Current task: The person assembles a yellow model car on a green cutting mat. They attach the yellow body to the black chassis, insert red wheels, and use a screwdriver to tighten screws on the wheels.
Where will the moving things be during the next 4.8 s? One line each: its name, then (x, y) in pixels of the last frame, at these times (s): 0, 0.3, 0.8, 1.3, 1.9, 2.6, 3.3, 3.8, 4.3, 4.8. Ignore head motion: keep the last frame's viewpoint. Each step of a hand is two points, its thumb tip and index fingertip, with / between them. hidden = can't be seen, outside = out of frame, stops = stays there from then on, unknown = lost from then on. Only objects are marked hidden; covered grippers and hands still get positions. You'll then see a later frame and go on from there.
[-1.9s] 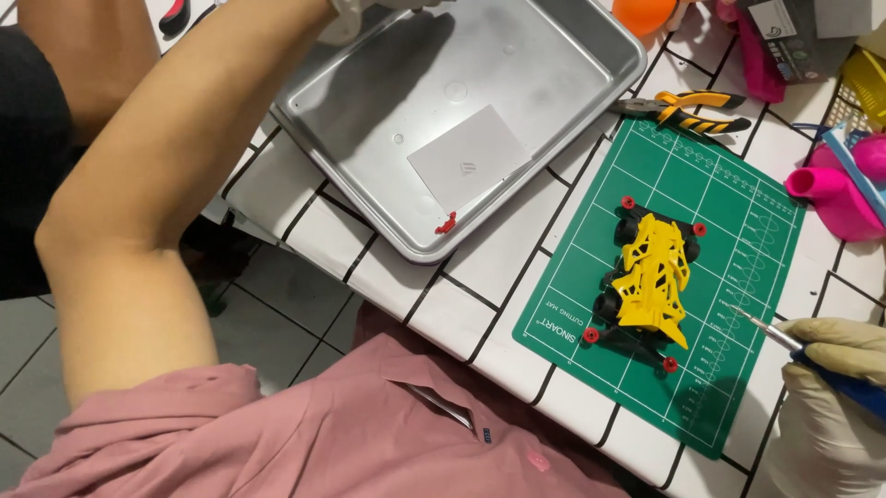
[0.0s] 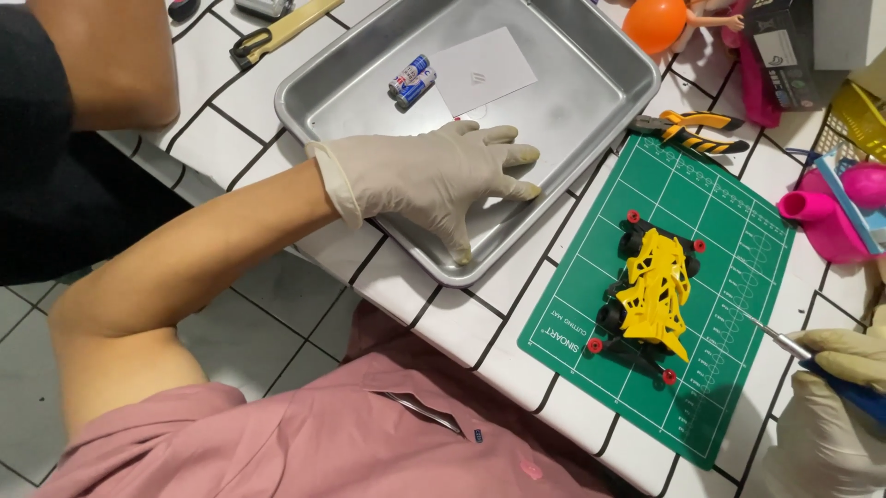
blue-handled screwdriver: (828, 371) (833, 377) (852, 363) (876, 352) (882, 347) (767, 376) (761, 374) (748, 372) (756, 372) (749, 365)
left hand: (455, 265)/(529, 205) (517, 194)/(549, 170) (629, 278)/(658, 292) (667, 326)/(721, 286) (645, 367)/(713, 300) (622, 371)/(699, 310) (625, 374)/(702, 312) (629, 359)/(697, 309) (634, 350)/(697, 306) (633, 350)/(697, 304)
right hand: (794, 378)/(803, 364) (790, 368)/(826, 360) (809, 357)/(879, 356) (868, 359)/(870, 329) (862, 353)/outside (737, 372)/(760, 354) (727, 370)/(760, 349) (712, 373)/(753, 343) (764, 374)/(772, 347) (743, 371)/(768, 341)

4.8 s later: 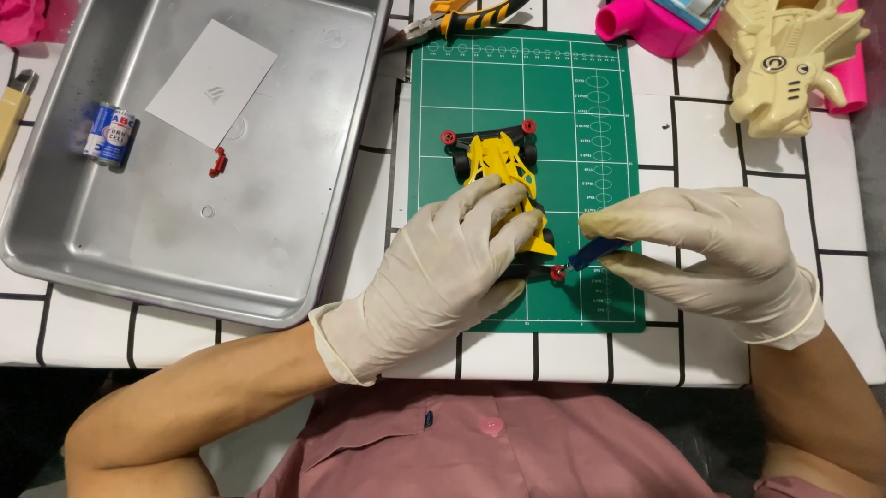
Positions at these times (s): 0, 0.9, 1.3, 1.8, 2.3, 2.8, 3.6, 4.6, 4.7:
blue-handled screwdriver: (592, 253) (585, 271) (580, 276) (581, 277) (581, 279) (582, 281) (587, 275) (579, 279) (577, 280)
right hand: (595, 260)/(593, 223) (594, 266)/(588, 247) (589, 273)/(577, 257) (578, 273)/(561, 271) (598, 269)/(567, 262) (593, 278)/(578, 259) (606, 268)/(584, 253) (594, 272)/(574, 266) (603, 285)/(577, 266)

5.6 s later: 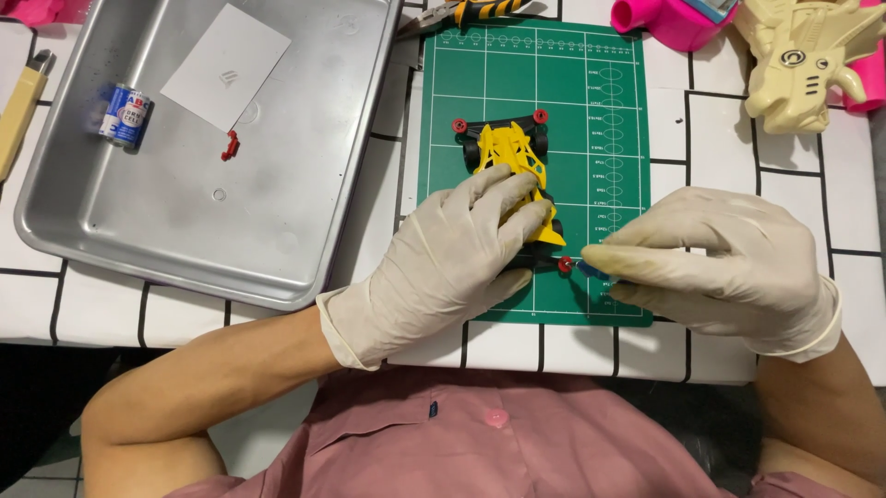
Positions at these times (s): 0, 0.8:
blue-handled screwdriver: (591, 268) (612, 263)
right hand: (609, 267)/(591, 244) (595, 282)/(605, 228)

